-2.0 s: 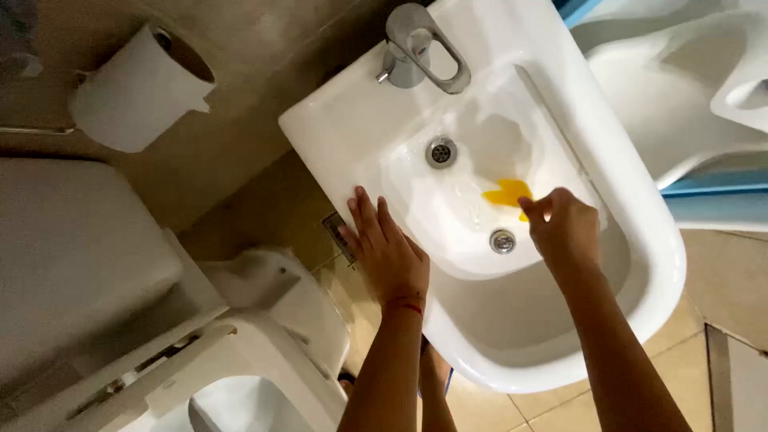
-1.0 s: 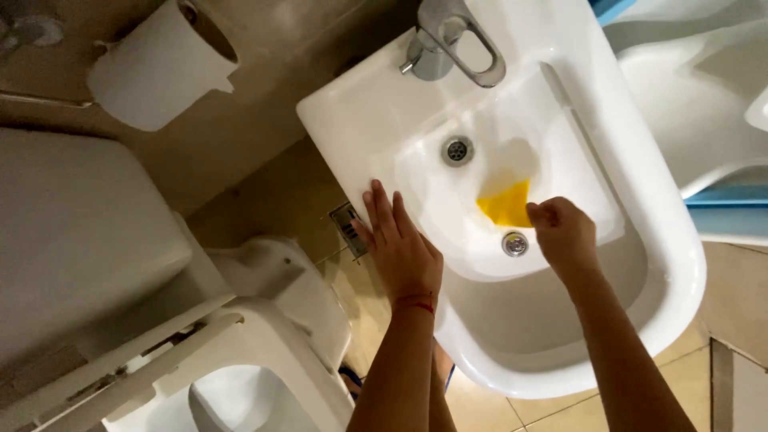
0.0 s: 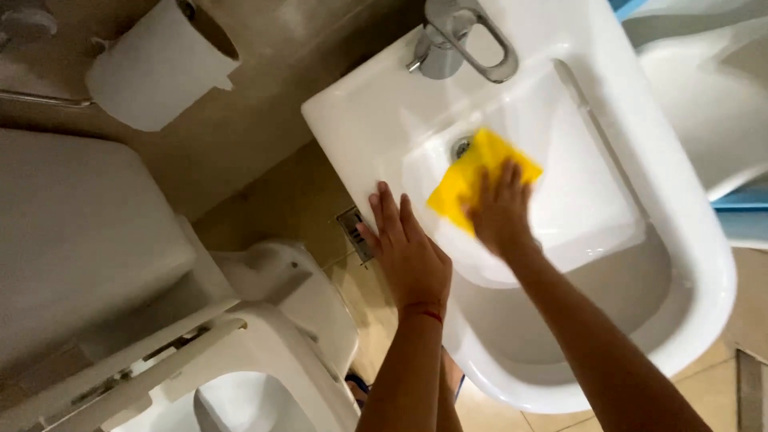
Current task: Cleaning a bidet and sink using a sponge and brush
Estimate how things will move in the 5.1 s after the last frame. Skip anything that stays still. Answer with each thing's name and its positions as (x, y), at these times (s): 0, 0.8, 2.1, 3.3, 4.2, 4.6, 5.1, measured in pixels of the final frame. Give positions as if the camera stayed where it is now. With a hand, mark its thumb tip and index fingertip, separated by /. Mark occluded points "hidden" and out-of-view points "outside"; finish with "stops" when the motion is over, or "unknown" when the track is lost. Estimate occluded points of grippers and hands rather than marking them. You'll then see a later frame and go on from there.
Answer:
yellow cleaning cloth: (480, 178) (463, 204) (333, 131) hidden hidden (670, 403) outside
left hand: (417, 229)/(404, 197) (415, 232)/(404, 198) (369, 260)/(345, 229) (308, 328)/(302, 289) (325, 321)/(324, 288) (386, 241)/(343, 234) (398, 221)/(348, 220)
right hand: (466, 206)/(486, 167) (472, 223)/(475, 214) (338, 172)/(332, 132) (420, 299)/(414, 276) unknown

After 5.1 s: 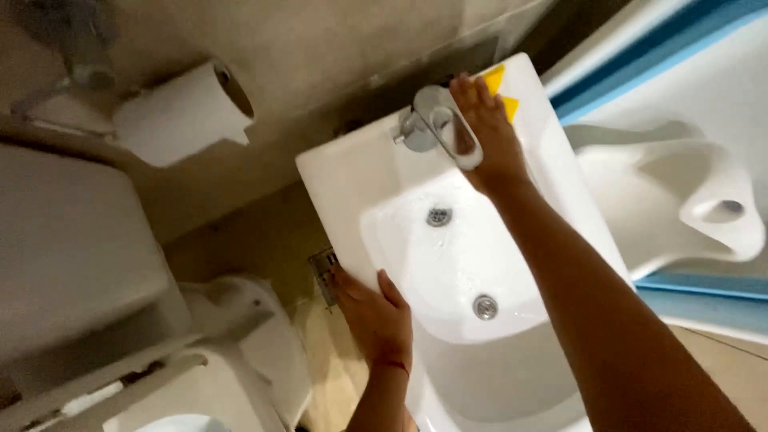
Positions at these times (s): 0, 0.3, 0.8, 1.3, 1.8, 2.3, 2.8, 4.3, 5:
yellow cleaning cloth: (498, 94) (485, 199) (467, 345) outside (630, 268) (565, 256) (463, 255) (521, 288) (435, 297)
right hand: (454, 129)/(452, 84) (535, 144)/(560, 100) (649, 382)/(622, 379) outside (598, 294)/(596, 257) (572, 309)/(563, 272) (481, 268)/(475, 246) (531, 316)/(528, 277) (444, 298)/(453, 276)

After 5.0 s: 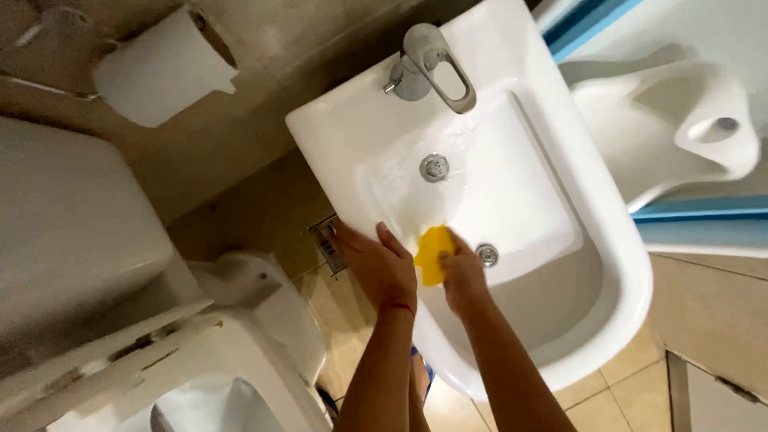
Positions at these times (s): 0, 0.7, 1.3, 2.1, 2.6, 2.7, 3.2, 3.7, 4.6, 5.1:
yellow cleaning cloth: (433, 253) outside hidden hidden hidden hidden outside outside outside outside
left hand: (381, 228)/(338, 219) outside/(464, 419) unknown
right hand: (443, 253)/(450, 231) outside unknown

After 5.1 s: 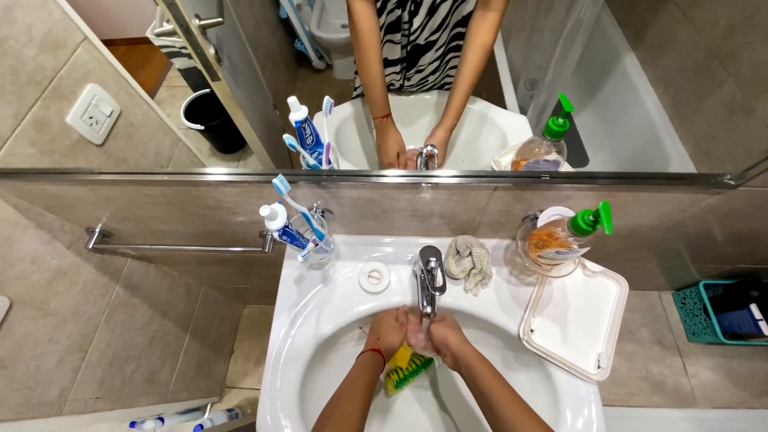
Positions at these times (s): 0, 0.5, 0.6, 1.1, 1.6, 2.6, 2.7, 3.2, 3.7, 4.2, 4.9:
yellow cleaning cloth: (403, 354) (428, 348) (425, 346) (423, 338) (426, 339) (429, 349) (426, 362) (428, 377) (429, 393) outside hidden
left hand: (404, 305)/(410, 339) (438, 330)/(430, 321) (433, 324)/(433, 319) (406, 317)/(403, 327) (418, 305)/(448, 320) (420, 337)/(420, 346) (418, 351)/(422, 358) (429, 385)/(441, 385) (418, 382)/(421, 402) outside unknown
right hand: (415, 332)/(411, 325) (432, 328)/(440, 320) (434, 324)/(426, 335) (413, 322)/(417, 319) (432, 326)/(424, 323) (417, 327)/(419, 325) (419, 325)/(434, 342) (436, 360)/(434, 371) (412, 363)/(421, 374) outside unknown

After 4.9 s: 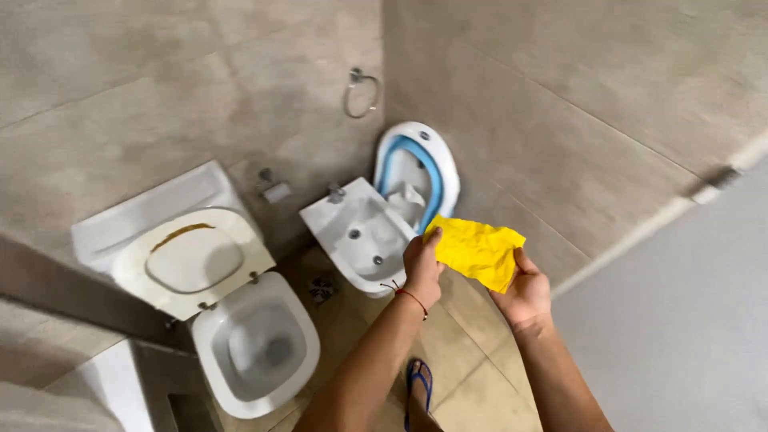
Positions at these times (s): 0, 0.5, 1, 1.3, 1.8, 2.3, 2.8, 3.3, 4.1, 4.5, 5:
yellow cleaning cloth: (476, 251) (414, 185) (355, 180) (346, 170) (341, 186) (311, 182) (317, 212) (321, 232) (332, 252) (352, 267) (361, 278)
left hand: (444, 223)/(440, 232) (391, 184)/(390, 180) (330, 184)/(332, 181) (309, 183)/(314, 188) (309, 190)/(315, 194) (315, 228)/(322, 230) (316, 245)/(321, 245) (305, 249)/(308, 251) (308, 244)/(310, 243) (315, 244)/(315, 242) (328, 236)/(320, 239)
right hand: (515, 246)/(498, 237) (440, 181)/(421, 181) (370, 158)/(363, 165) (354, 151)/(348, 160) (344, 169)/(340, 180) (312, 189)/(312, 186) (305, 220)/(308, 203) (324, 242)/(318, 225) (340, 261)/(329, 242) (358, 277)/(343, 259) (356, 269)/(360, 278)

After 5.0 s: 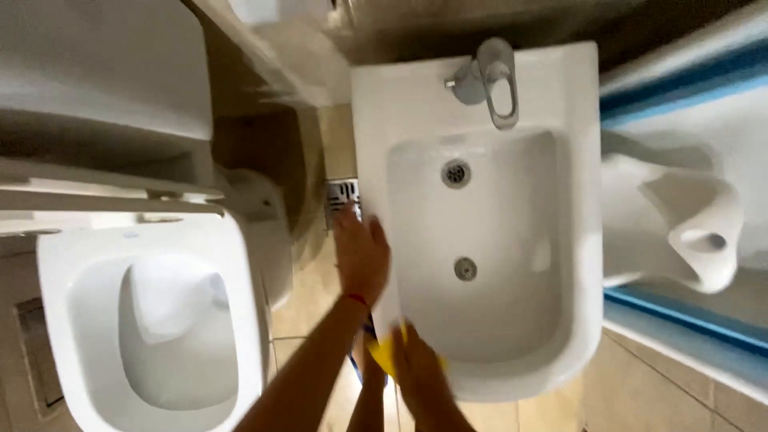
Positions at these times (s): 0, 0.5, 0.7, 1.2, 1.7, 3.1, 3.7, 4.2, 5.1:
yellow cleaning cloth: (394, 350) (569, 326) (564, 209) (547, 77) (396, 138) (584, 370) (522, 286) (331, 301) (154, 282)
left hand: (371, 217)/(350, 203) (409, 221)/(356, 196) (411, 223)/(359, 198) (400, 217)/(355, 193) (388, 224)/(357, 197) (371, 220)/(352, 196) (370, 223)/(349, 201) (222, 313)/(225, 290) (84, 396)/(134, 368)
right hand: (393, 329)/(394, 327) (558, 339)/(608, 302) (559, 223)/(608, 184) (494, 92)/(522, 47) (370, 160)/(397, 126) (616, 343)/(593, 335) (502, 315)/(502, 290) (340, 304)/(337, 287) (180, 288)/(150, 276)

